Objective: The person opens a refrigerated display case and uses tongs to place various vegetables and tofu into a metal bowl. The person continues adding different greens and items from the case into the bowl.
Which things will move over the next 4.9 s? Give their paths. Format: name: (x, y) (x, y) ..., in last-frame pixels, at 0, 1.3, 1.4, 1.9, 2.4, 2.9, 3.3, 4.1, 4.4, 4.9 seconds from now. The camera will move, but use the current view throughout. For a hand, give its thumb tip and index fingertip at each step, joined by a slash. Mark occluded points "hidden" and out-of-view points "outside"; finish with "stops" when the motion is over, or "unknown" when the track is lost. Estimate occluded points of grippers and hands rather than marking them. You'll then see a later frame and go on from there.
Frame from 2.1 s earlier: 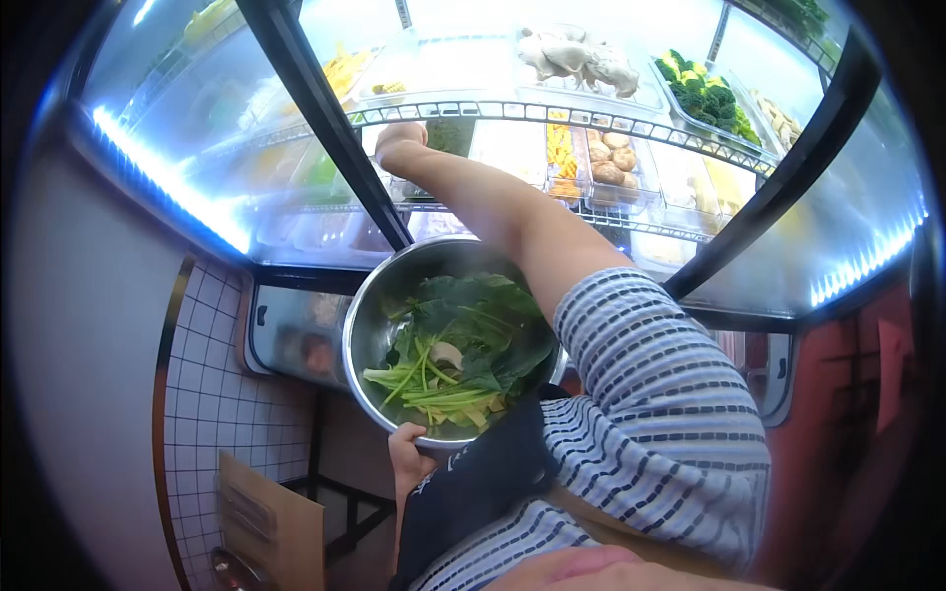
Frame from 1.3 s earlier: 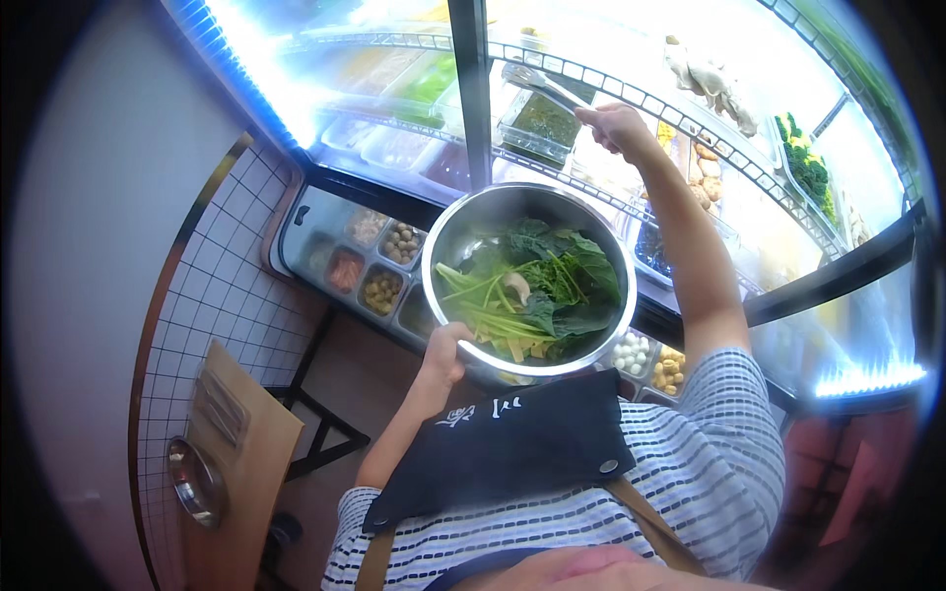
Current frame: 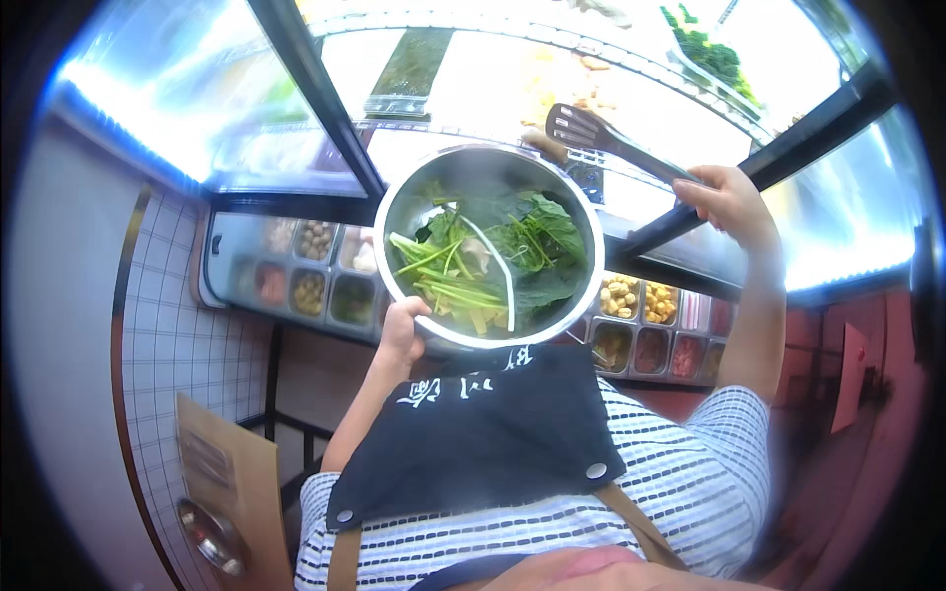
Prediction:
large metal bowl: (489, 247) (446, 273) (448, 274) (471, 273) (475, 279) (481, 281) (479, 280) (484, 285) stops
slotted metal tongs: (628, 152) (636, 204) (642, 184) (605, 170) (572, 227) (675, 229) (591, 313) (548, 212) (553, 237) (563, 222)
long white strip: (500, 263) (462, 285) (464, 288) (484, 293) (482, 298) (490, 300) (494, 322) (499, 322) stops
round brown mushroom: (544, 146) (433, 289) (435, 290) (459, 285) (459, 288) (463, 286) (461, 288) (466, 292) stops
bunch of seaweed strips: (585, 174) (585, 174) (585, 174) (585, 174) (505, 160) (522, 184) (478, 271) (478, 266) (479, 261) (487, 260)
bunch of broad dark green leaves: (547, 254) (459, 241) (460, 243) (512, 259) (516, 280) (524, 284) (524, 298) (537, 295) (540, 288) (545, 291)
left hand: (424, 309)/(428, 299) (415, 347)/(421, 332) (416, 351)/(421, 337) (420, 335)/(423, 309) (420, 323)/(432, 306) (421, 321)/(434, 305) (421, 324)/(428, 310) (424, 325)/(431, 303) stops
right hand: (680, 188)/(683, 199) (634, 228)/(647, 230) (643, 207)/(665, 213) (611, 181)/(622, 194) (590, 263)/(589, 275) (685, 320)/(677, 303) (629, 354)/(642, 334) (555, 240)/(579, 242) (571, 272)/(592, 274) (564, 248)/(596, 259)

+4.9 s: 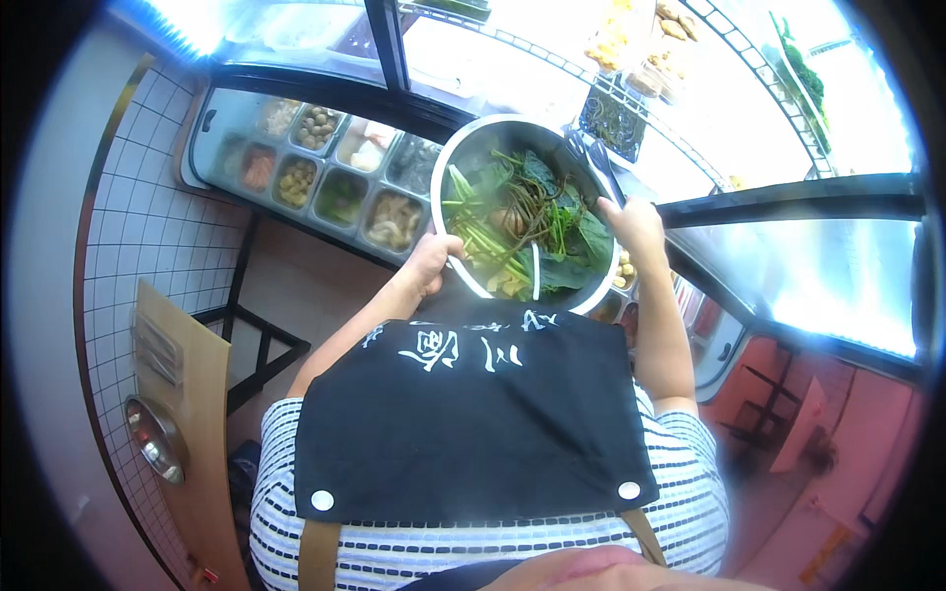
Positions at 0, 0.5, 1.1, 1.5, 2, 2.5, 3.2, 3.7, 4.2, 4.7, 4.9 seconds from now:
slotted metal tongs: (603, 174) (590, 157) (637, 144) (642, 167) (588, 195) (618, 189) (622, 180) (567, 228) (562, 222) (582, 234) (613, 209)
bunch of seaweed strips: (540, 201) (535, 203) (537, 204) (534, 204) (536, 207) (539, 205) (536, 198) (528, 193) (526, 193) (535, 206) (555, 179)
bunch of broad dark green leaves: (579, 236) (581, 235) (582, 236) (582, 234) (579, 240) (584, 236) (583, 231) (581, 222) (579, 212) (581, 219) (584, 227)
left hand: (459, 252)/(465, 225) (466, 249)/(471, 232) (465, 249)/(470, 235) (465, 249)/(467, 237) (463, 247)/(464, 228) (468, 250)/(474, 235) (461, 254)/(466, 244) (461, 258)/(465, 246) stops
right hand: (601, 200)/(625, 216) (592, 183)/(612, 193) (640, 154)/(634, 166) (644, 191)/(650, 212) (597, 219)/(610, 238) (631, 214)/(627, 230) (629, 212)/(632, 218) (580, 257)/(598, 259) (577, 251)/(596, 254) (601, 252)/(601, 267) (631, 231)/(621, 245)

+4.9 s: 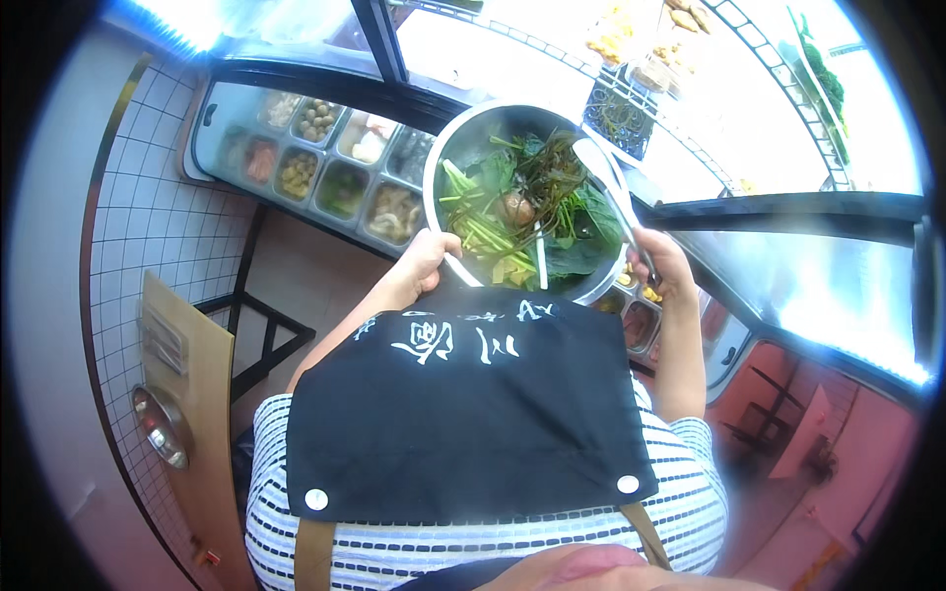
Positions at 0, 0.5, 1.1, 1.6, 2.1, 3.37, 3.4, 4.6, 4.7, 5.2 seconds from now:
slotted metal tongs: (619, 202) (643, 130) (634, 160) (469, 194) (431, 216) (430, 207) stops
bunch of seaweed strips: (559, 170) (591, 134) (583, 145) (588, 141) (587, 136) (569, 143) (569, 144) (562, 143) (558, 148) (563, 150)
bunch of broad dark green leaves: (588, 222) (591, 222) (591, 223) (594, 217) (592, 211) (589, 199) (590, 199) (559, 207) (565, 219) (588, 188)
left hand: (457, 250)/(459, 245) (455, 247)/(454, 251) (458, 252)/(459, 245) (465, 249)/(471, 233) (445, 217)/(450, 219) (454, 215)/(457, 213) stops
right hand: (639, 227)/(628, 241) (645, 123)/(640, 140) (645, 197)/(641, 211) (481, 251)/(501, 226) (461, 257)/(473, 219) (524, 191)/(508, 177) (526, 189)/(511, 176) (551, 179)/(561, 177) (532, 186)/(547, 184) (534, 211)/(532, 193)

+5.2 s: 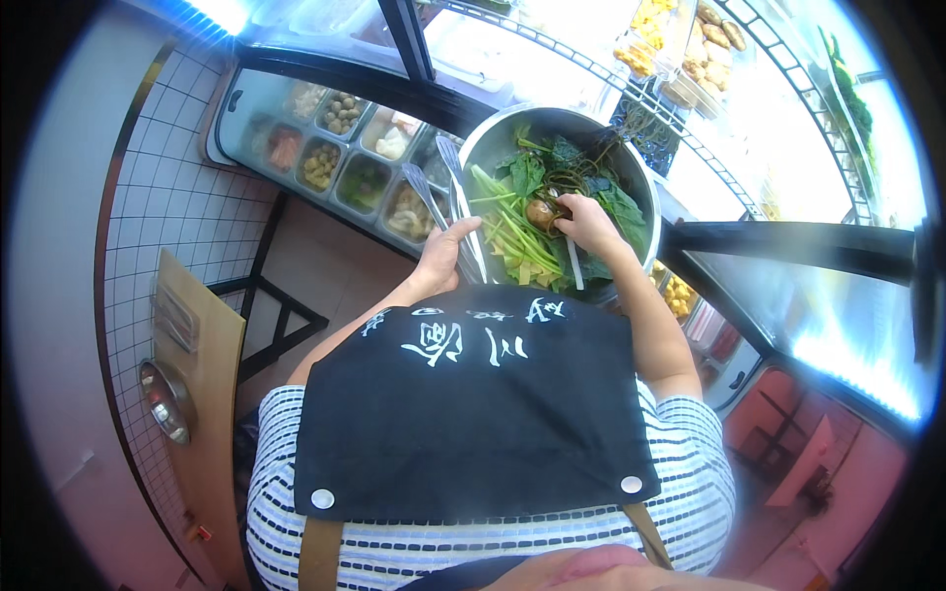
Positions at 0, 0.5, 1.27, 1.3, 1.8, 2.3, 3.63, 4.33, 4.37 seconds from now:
long white strip: (572, 251) (569, 238) (568, 230) stops
bunch of seaweed strips: (594, 163) (603, 148) (624, 135) (621, 138) (637, 126) (644, 133) (634, 131) (643, 131) (643, 131)
bunch of broad dark green leaves: (618, 207) (619, 208) (614, 216) (614, 216) (612, 212) (603, 228) (613, 216) (595, 219) (595, 219)
right hand: (560, 223)/(559, 204) (568, 186)/(566, 178) (638, 147)/(631, 117) (633, 151)/(623, 113) (648, 129)/(648, 116) (579, 160)/(594, 156) (636, 128)/(643, 135) (585, 182)/(592, 179) (580, 184)/(587, 178)

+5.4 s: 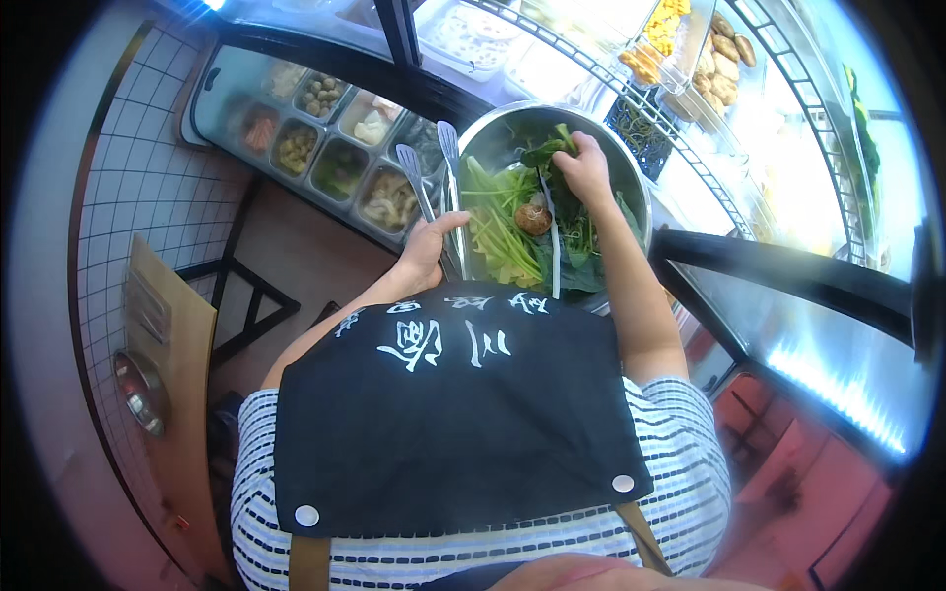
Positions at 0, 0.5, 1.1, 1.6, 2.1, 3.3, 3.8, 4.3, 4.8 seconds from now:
large metal bowl: (548, 205) (542, 208) (530, 202) (521, 195) (518, 193) (519, 189) (523, 193) (500, 188) (462, 160)
slotted metal tongs: (440, 201) (443, 200) (424, 196) (413, 198) (418, 199) (430, 205) (436, 199) (429, 207) (391, 205)
long white strip: (554, 228) (549, 221) (536, 216) (528, 215) (528, 209) (514, 162) (528, 156) (541, 151) (495, 130)
round brown mushroom: (532, 216) (530, 215) (514, 203) (503, 202) (505, 199) (506, 185) (512, 194) (491, 190) (457, 168)
bunch of broad dark green leaves: (562, 165) (643, 229) (593, 232) (580, 235) (588, 233) (539, 245) (609, 188) (590, 197) (664, 159)
left hand: (464, 214)/(469, 213) (468, 215)/(467, 211) (447, 202)/(448, 197) (428, 198)/(433, 197) (442, 214)/(434, 208) (440, 199)/(443, 215) (448, 213)/(446, 214) (431, 222)/(432, 223) (392, 227)/(397, 229)
right hand: (558, 156)/(564, 148) (693, 178)/(674, 166) (593, 177)/(599, 171) (572, 185)/(575, 178) (572, 187)/(576, 181) (494, 216)/(501, 206) (650, 147)/(642, 142) (638, 133)/(626, 134) (746, 59)/(721, 50)

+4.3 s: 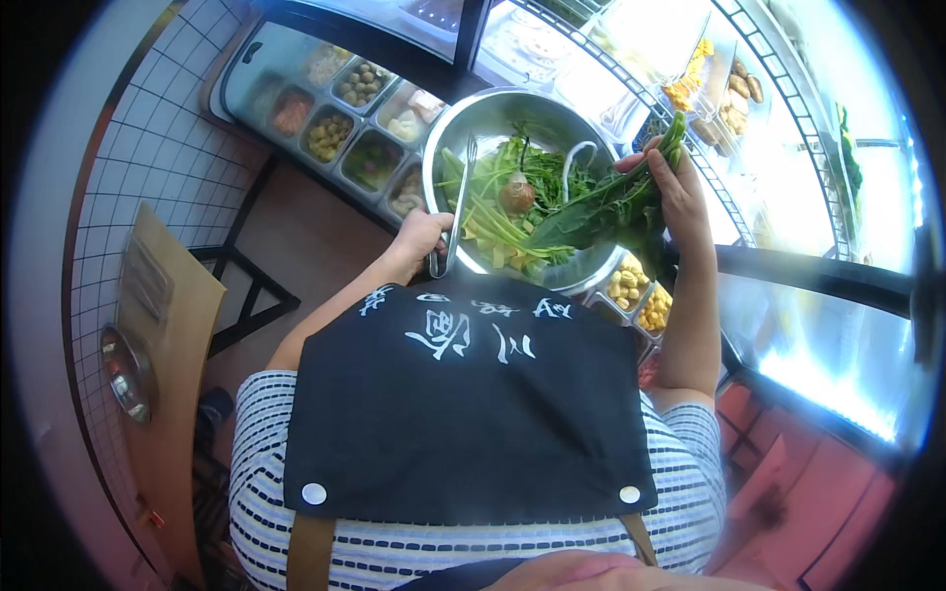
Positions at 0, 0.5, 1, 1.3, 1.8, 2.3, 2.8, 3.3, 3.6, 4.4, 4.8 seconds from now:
large metal bowl: (525, 194) (493, 161) (515, 156) (518, 156) (543, 184) (549, 184) (553, 181) (554, 182) (545, 174) (547, 172) (547, 167)
slotted metal tongs: (454, 204) (418, 196) (423, 191) (422, 186) (444, 194) (445, 195) (445, 189) stops
long white strip: (568, 163) (527, 137) (553, 115) (565, 131) (586, 124) (606, 116) (606, 125) (600, 168) (587, 153) (594, 150) (598, 152)
round brown mushroom: (516, 195) (486, 169) (505, 155) (510, 157) hidden hidden hidden hidden hidden hidden hidden
bunch of broad dark green leaves: (613, 207) (687, 173) (645, 155) (714, 162) (564, 193) (521, 211) (536, 221) (537, 224) (522, 210) (529, 208) (542, 212)
frilly green sprig: hidden hidden hidden hidden hidden (620, 174) (616, 171) (696, 226) (900, 276) hidden hidden
left hand: (455, 219)/(455, 220) (417, 217)/(421, 220) (422, 211)/(426, 215) (414, 210)/(424, 215) (435, 219)/(436, 215) (438, 223)/(439, 223) (434, 221)/(434, 217) (425, 216)/(428, 219) (424, 212)/(430, 215) (430, 211)/(442, 212) (435, 217)/(444, 218)
right hand: (663, 150)/(652, 151) (765, 89)/(744, 79) (678, 45)/(661, 55) (731, 51)/(734, 71) (528, 105)/(543, 107) (559, 228)/(546, 211) (613, 206)/(613, 198) (772, 183)/(735, 179) unknown

